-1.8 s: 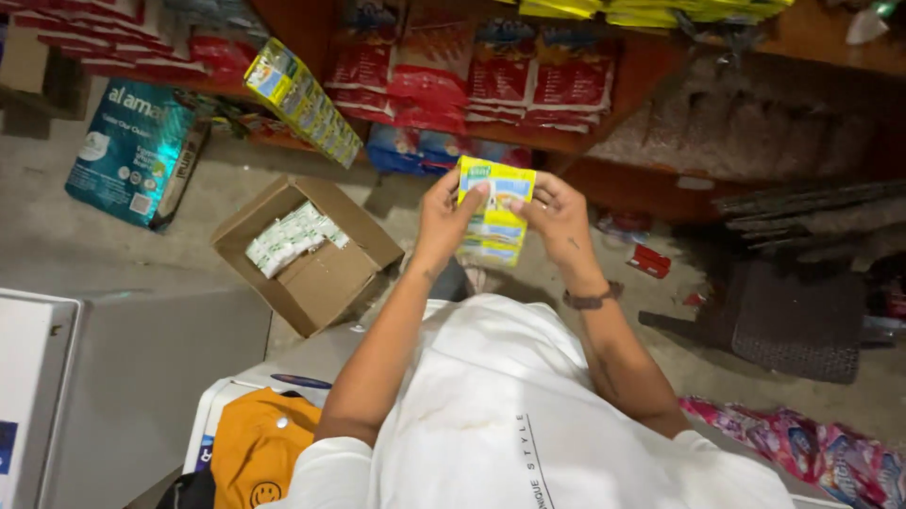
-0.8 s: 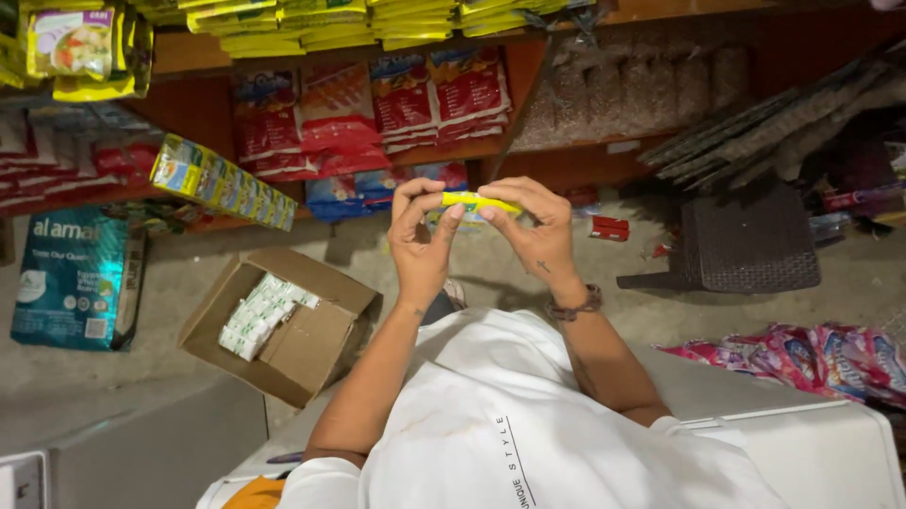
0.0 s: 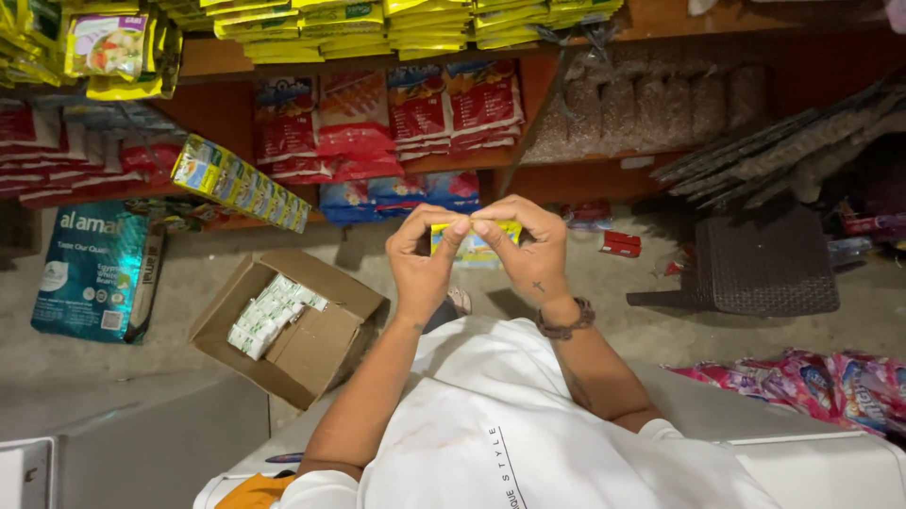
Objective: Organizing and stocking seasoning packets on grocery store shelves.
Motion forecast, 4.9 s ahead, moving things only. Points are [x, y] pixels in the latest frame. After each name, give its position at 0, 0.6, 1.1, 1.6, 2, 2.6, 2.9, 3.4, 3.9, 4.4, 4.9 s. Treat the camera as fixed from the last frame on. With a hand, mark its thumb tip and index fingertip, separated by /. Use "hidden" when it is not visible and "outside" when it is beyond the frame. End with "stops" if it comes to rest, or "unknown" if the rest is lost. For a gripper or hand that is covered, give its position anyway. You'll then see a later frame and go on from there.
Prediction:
yellow and blue seasoning sachet strip: [476, 239] [474, 251] [459, 261] [460, 254] [426, 229] [357, 245] [403, 254] [430, 250] [450, 255] [446, 276] [438, 279]
left hand: [465, 223]/[462, 222] [470, 242]/[468, 233] [455, 249]/[456, 237] [456, 247]/[456, 217] [434, 231]/[434, 226] [348, 249]/[353, 234] [398, 254]/[394, 240] [435, 254]/[401, 231] [454, 266]/[397, 204] [442, 291]/[410, 216] [427, 300]/[410, 225]
right hand: [478, 224]/[480, 216] [492, 230]/[486, 233] [497, 234]/[486, 234] [500, 231]/[490, 232] [484, 230]/[475, 196] [456, 247]/[443, 239] [461, 232]/[447, 231] [479, 236]/[453, 235] [508, 233]/[484, 243] [491, 259]/[479, 244] [476, 270]/[476, 255]

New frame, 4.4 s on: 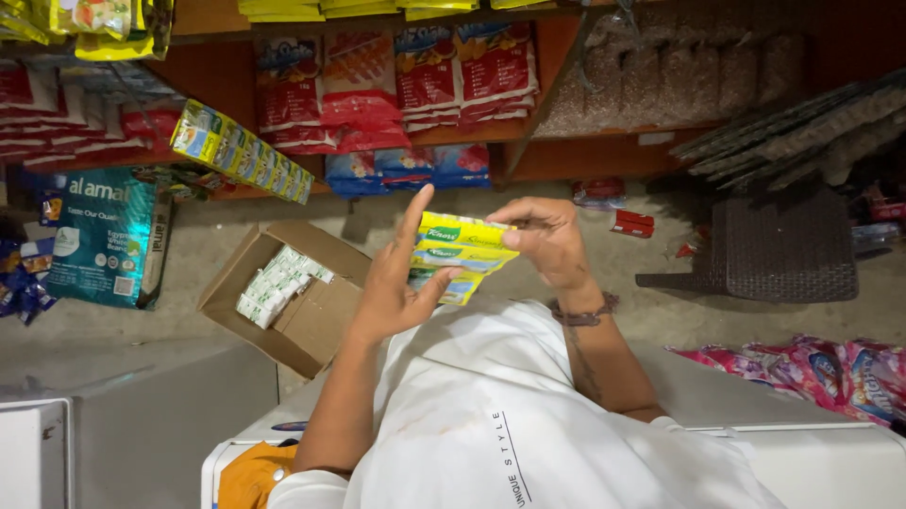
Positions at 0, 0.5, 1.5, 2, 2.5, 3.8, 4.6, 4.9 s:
yellow and blue seasoning sachet strip: [459, 254] [450, 258] [472, 259] [491, 272] [533, 262] [448, 206] [502, 220] [490, 196]
left hand: [454, 271]/[422, 189] [438, 280]/[422, 199] [470, 278]/[471, 209] [495, 286]/[497, 213] [526, 279]/[517, 215] [434, 207]/[434, 180] [511, 226]/[472, 161] [493, 200]/[461, 160]
right hand: [507, 238]/[494, 220] [491, 249]/[491, 233] [487, 256]/[488, 239] [496, 255]/[498, 249] [531, 248]/[529, 223] [544, 202]/[518, 194] [543, 189]/[516, 186] [541, 175]/[513, 161]

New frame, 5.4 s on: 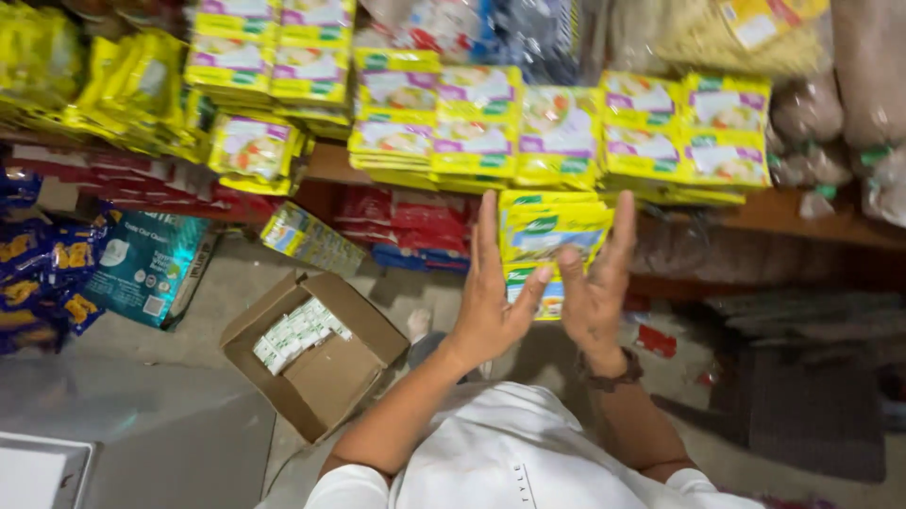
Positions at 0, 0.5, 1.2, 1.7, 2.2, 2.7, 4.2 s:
yellow and blue seasoning sachet strip: [551, 249] [326, 43] [228, 0] [205, 26] hidden hidden hidden
yellow and blue seasoning sachet strip: [311, 239] [311, 239] [311, 239] [311, 239] [305, 208] [311, 216] [530, 254]
left hand: [546, 272]/[486, 202] [341, 146]/[275, 60] [203, 53]/[179, 14] [161, 93]/[123, 55] [273, 220]/[264, 208] [287, 219]/[287, 217] [473, 314]/[480, 305]
right hand: [566, 251]/[623, 199] [357, 37]/outside [269, 12]/outside [231, 17]/[245, 11] [329, 219]/[338, 196] [325, 212]/[331, 200] [563, 272]/[555, 235]

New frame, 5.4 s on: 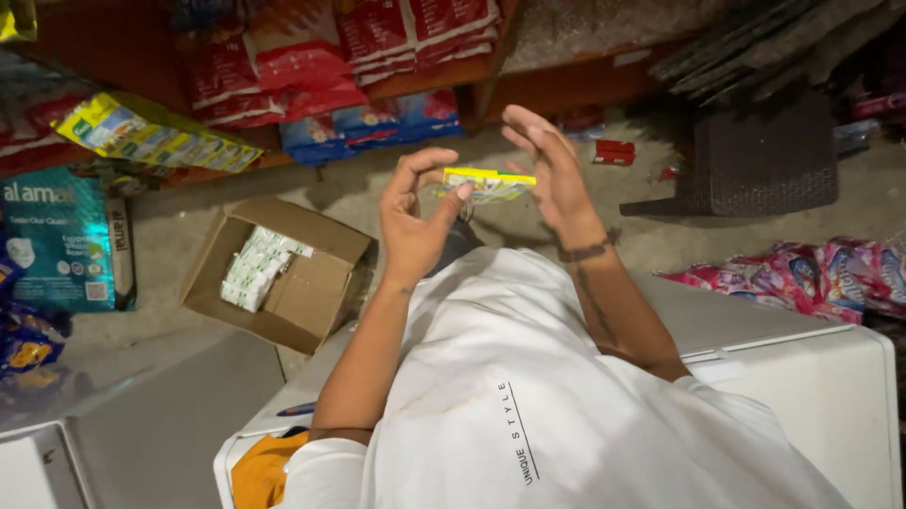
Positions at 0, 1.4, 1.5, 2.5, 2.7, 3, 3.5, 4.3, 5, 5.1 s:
yellow and blue seasoning sachet strip: [488, 184] [483, 188] [485, 192] [483, 201] [483, 206] [482, 205] [475, 207] [475, 204] [407, 165] [389, 160]
left hand: [469, 189]/[453, 157] [466, 175]/[458, 165] [467, 177]/[462, 169] [460, 186]/[466, 190] [461, 191]/[462, 189] [460, 197]/[461, 188] [451, 189]/[460, 186] [455, 184]/[469, 184] [402, 170]/[400, 158] [377, 166]/[377, 155]
right hand: [533, 133]/[516, 113] [484, 177]/[486, 168] [490, 176]/[489, 169] [493, 192]/[494, 182] [495, 198]/[493, 185] [495, 199]/[489, 180] [504, 182]/[484, 183] [498, 177]/[480, 171] [485, 176]/[476, 121] [463, 205]/[456, 146]

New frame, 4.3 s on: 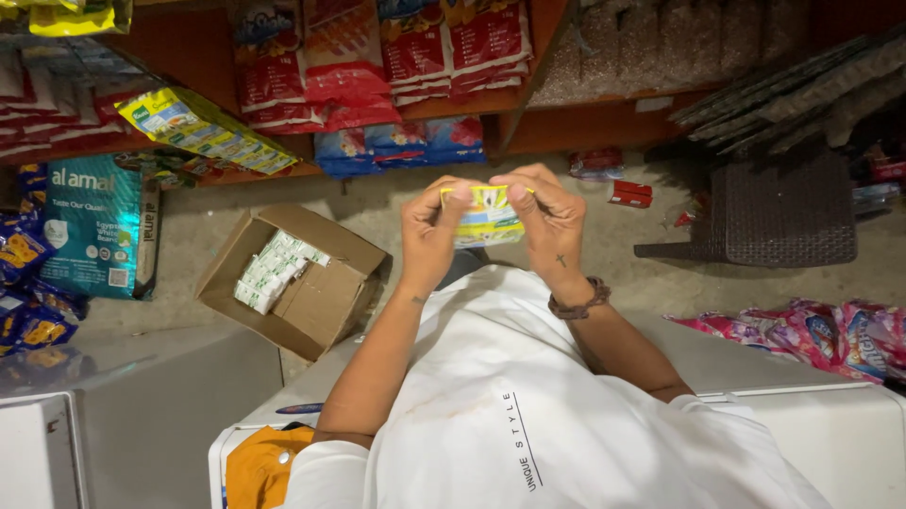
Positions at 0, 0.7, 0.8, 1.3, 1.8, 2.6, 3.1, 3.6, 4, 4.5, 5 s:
yellow and blue seasoning sachet strip: [487, 213] [426, 174] [409, 167] [427, 192] [457, 195] [462, 212] [461, 215] [470, 220] [481, 222] stops
left hand: [469, 194]/[483, 195] [421, 178]/[420, 167] [398, 172]/[399, 162] [404, 198]/[408, 183] [453, 207]/[442, 198] [454, 222]/[423, 208] [460, 227]/[430, 215] [467, 233]/[441, 221] [469, 239]/[453, 221] [478, 241]/[464, 223] [466, 236]/[453, 221]
right hand: [510, 189]/[494, 183] [498, 189]/[495, 137] [476, 216]/[474, 161] [492, 181]/[482, 182] [502, 172]/[480, 177] [515, 192]/[478, 185] [491, 210]/[483, 200] [487, 216]/[485, 206] [483, 221]/[479, 209] [478, 222]/[475, 215] [478, 221]/[465, 208]

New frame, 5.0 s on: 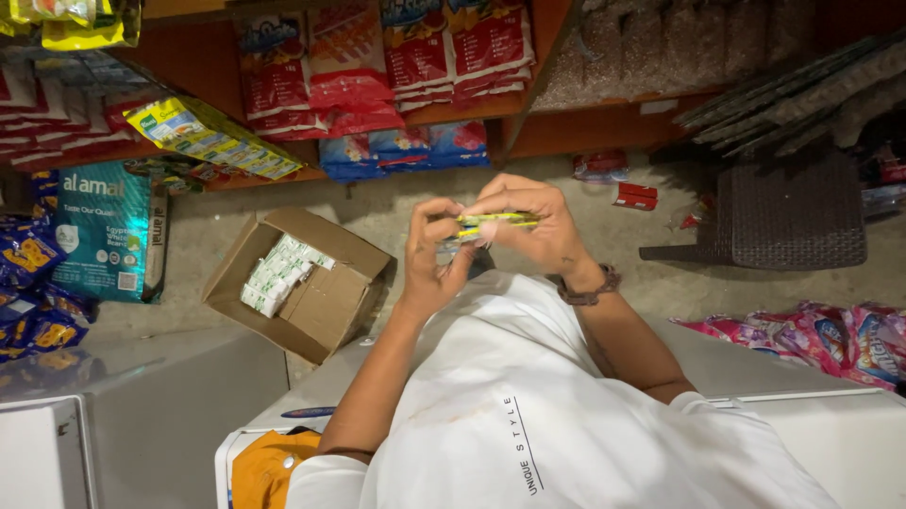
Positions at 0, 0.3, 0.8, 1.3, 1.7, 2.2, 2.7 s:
yellow and blue seasoning sachet strip: [490, 226] [479, 226] [434, 211] [360, 203] [422, 216] [459, 217] [462, 227]
left hand: [472, 241]/[458, 227] [477, 229]/[444, 203] [458, 223]/[446, 203] [357, 213]/[335, 180] [406, 218]/[394, 192] [474, 225]/[438, 183] [473, 237]/[430, 185]
right hand: [483, 227]/[470, 214] [476, 237]/[465, 203] [490, 225]/[490, 148] [477, 250]/[458, 215] [492, 192]/[477, 197] [499, 186]/[473, 184] [493, 199]/[474, 201]

